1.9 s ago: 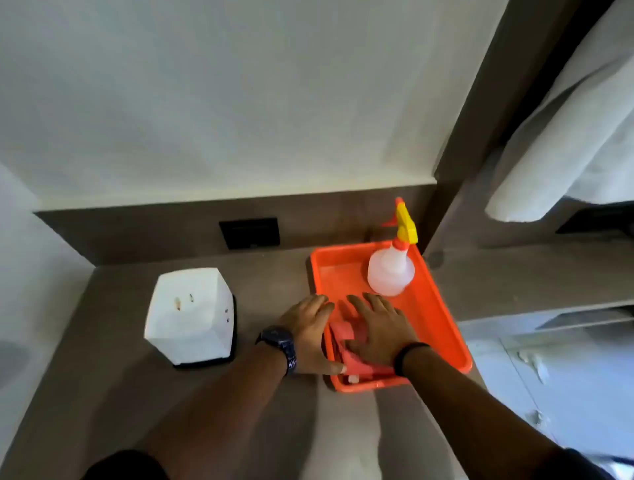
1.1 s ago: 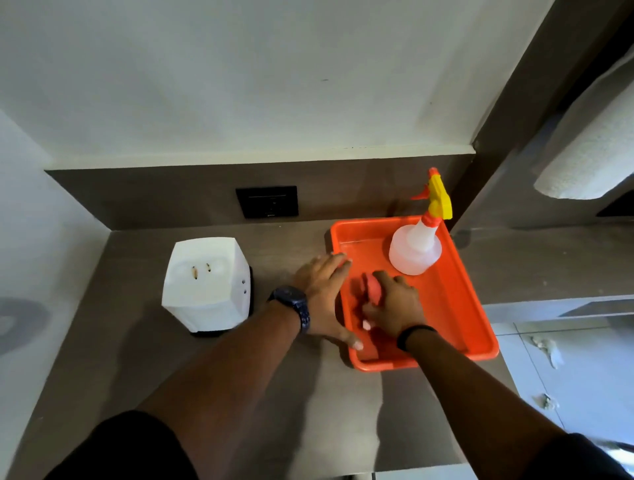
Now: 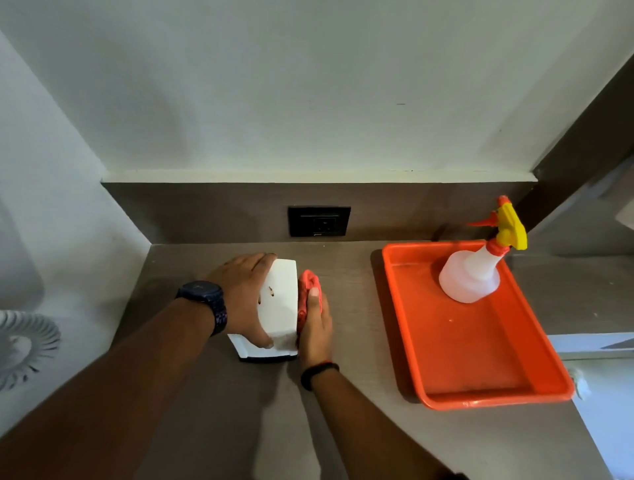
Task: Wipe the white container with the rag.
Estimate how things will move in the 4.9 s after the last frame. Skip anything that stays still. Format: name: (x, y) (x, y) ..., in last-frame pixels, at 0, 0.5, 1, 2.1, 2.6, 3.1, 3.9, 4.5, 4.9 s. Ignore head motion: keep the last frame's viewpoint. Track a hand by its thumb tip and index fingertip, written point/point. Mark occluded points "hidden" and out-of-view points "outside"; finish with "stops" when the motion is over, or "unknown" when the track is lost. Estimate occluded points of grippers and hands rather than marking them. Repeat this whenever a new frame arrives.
red rag: (307, 295) (306, 287) (305, 287) (307, 293) (281, 273) (265, 292) (271, 275) (268, 273) (325, 266)
white container: (269, 310) (269, 311) (271, 313) (272, 312) (260, 314) (253, 326) (263, 319) (263, 318) (282, 306)
left hand: (273, 345)/(274, 253) (274, 348)/(275, 253) (275, 345)/(275, 257) (275, 340)/(274, 250) (265, 348)/(239, 237) (260, 340)/(242, 231) (266, 340)/(242, 233) (267, 337)/(241, 234) (304, 325)/(240, 258)
right hand: (309, 284)/(304, 272) (309, 276)/(301, 268) (310, 268)/(299, 263) (307, 274)/(299, 272) (292, 249)/(276, 251) (246, 308)/(249, 284) (270, 273)/(271, 254) (264, 272)/(268, 255) (321, 268)/(318, 260)

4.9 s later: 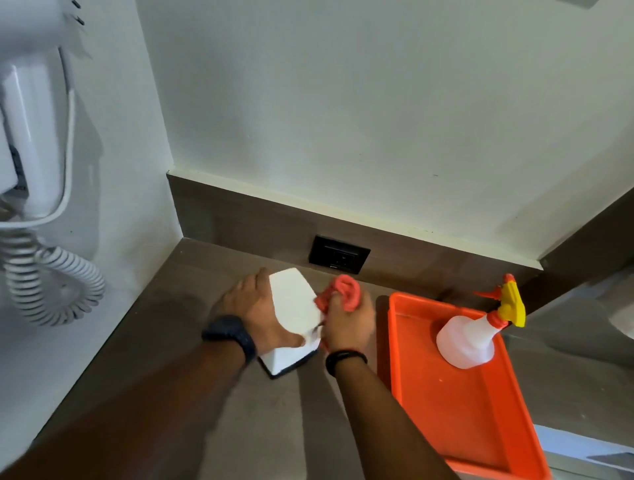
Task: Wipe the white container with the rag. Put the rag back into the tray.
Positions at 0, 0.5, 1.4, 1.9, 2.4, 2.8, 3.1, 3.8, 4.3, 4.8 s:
red rag: (340, 295) (375, 326) (303, 316) (302, 312) (303, 304) (297, 323) (303, 312) (296, 329) (300, 324) (300, 329)
white container: (292, 321) (284, 321) (266, 330) (264, 329) (264, 326) stops
left hand: (309, 343)/(266, 268) (320, 320)/(288, 288) (270, 364)/(288, 280) (274, 360)/(283, 282) (277, 355)/(282, 284) (279, 353)/(284, 276) stops
right hand: (335, 295)/(335, 287) (377, 314)/(386, 304) (313, 300)/(303, 296) (312, 296)/(300, 295) (310, 288)/(295, 289) (309, 306)/(297, 305) (313, 296)/(299, 296) (303, 312)/(290, 311) (298, 306)/(291, 303) (309, 308)/(300, 310)

